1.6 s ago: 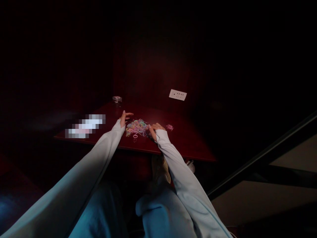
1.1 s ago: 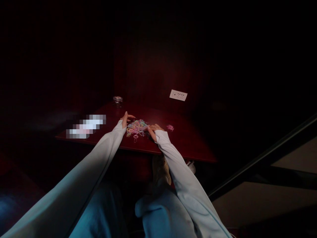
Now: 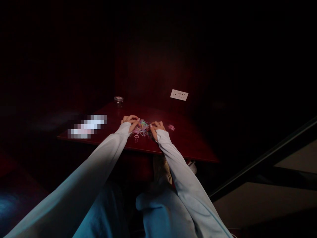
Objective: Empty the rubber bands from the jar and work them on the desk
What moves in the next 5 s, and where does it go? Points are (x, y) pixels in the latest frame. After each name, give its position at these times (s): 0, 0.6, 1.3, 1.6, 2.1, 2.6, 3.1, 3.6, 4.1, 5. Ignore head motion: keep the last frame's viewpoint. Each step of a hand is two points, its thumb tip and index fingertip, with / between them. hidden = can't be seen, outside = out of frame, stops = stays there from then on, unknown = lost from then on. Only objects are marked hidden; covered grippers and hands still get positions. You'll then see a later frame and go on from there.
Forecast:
left hand: (140, 119)/(140, 126) (142, 121)/(141, 129) (143, 123)/(142, 128) (144, 124)/(143, 128) (143, 125)/(143, 128) (143, 125)/(142, 128) (142, 126)/(142, 129) (143, 125)/(142, 129) (144, 127)/(143, 129) (143, 128)/(142, 131)

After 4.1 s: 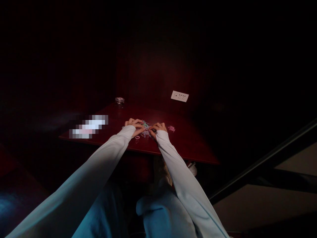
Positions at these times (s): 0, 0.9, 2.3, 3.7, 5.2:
left hand: (145, 129)/(144, 130) (144, 129)/(143, 133) (141, 124)/(141, 126) (134, 116)/(139, 120) (137, 126)/(142, 123)
right hand: (149, 130)/(148, 129) (146, 131)/(147, 131) (158, 123)/(157, 126) (151, 128)/(151, 133) (141, 128)/(141, 129)

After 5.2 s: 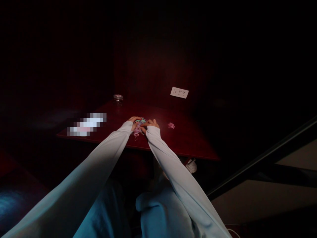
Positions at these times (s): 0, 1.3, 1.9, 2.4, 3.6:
right hand: (140, 125)/(140, 126) (147, 121)/(146, 123) (149, 120)/(148, 123) (148, 121)/(147, 124) (173, 121)/(172, 122)

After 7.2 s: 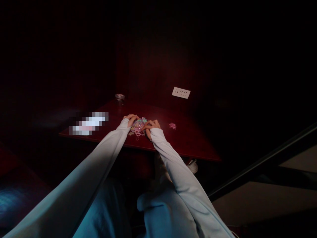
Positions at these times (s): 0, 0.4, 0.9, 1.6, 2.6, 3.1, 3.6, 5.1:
left hand: (136, 114)/(139, 119) (137, 113)/(139, 120) (136, 115)/(139, 120) (139, 118)/(140, 121) (142, 123)/(141, 125) stops
right hand: (146, 129)/(140, 131) (143, 130)/(142, 131) (142, 133)/(142, 132) (144, 129)/(143, 128) (148, 124)/(147, 124) (145, 124)/(145, 128) stops

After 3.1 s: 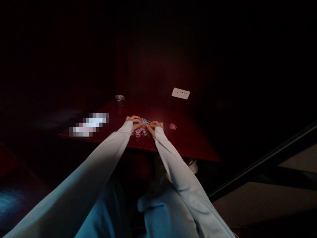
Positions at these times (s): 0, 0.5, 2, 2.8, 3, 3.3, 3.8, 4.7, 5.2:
left hand: (143, 123)/(141, 125) (145, 124)/(142, 126) (143, 124)/(142, 126) (143, 124)/(141, 127) (142, 124)/(142, 127) (143, 125)/(141, 128) (141, 124)/(141, 127) (138, 118)/(137, 123) (142, 125)/(140, 128)
right hand: (145, 125)/(145, 128) (145, 125)/(145, 128) (146, 125)/(146, 128) (147, 127)/(147, 129) (147, 127)/(147, 129) (147, 127)/(147, 129) (148, 126)/(148, 129) (152, 124)/(152, 127) (148, 126)/(148, 129)

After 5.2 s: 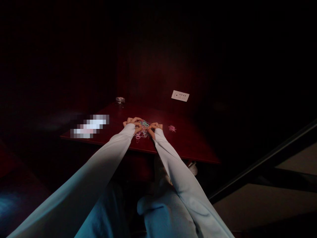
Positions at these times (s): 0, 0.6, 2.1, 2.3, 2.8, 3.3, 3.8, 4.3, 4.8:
left hand: (142, 126)/(140, 129) (140, 123)/(139, 125) (135, 120)/(137, 118) (132, 121)/(137, 119) (131, 118)/(133, 119) (134, 119)/(134, 122) (134, 120)/(135, 122) stops
right hand: (148, 128)/(148, 130) (177, 128)/(176, 131) (146, 129)/(145, 129) (149, 128)/(147, 128) (148, 129)/(147, 130) (149, 130)/(148, 131) (148, 130)/(146, 129) (148, 128)/(144, 126) (146, 131)/(141, 131)

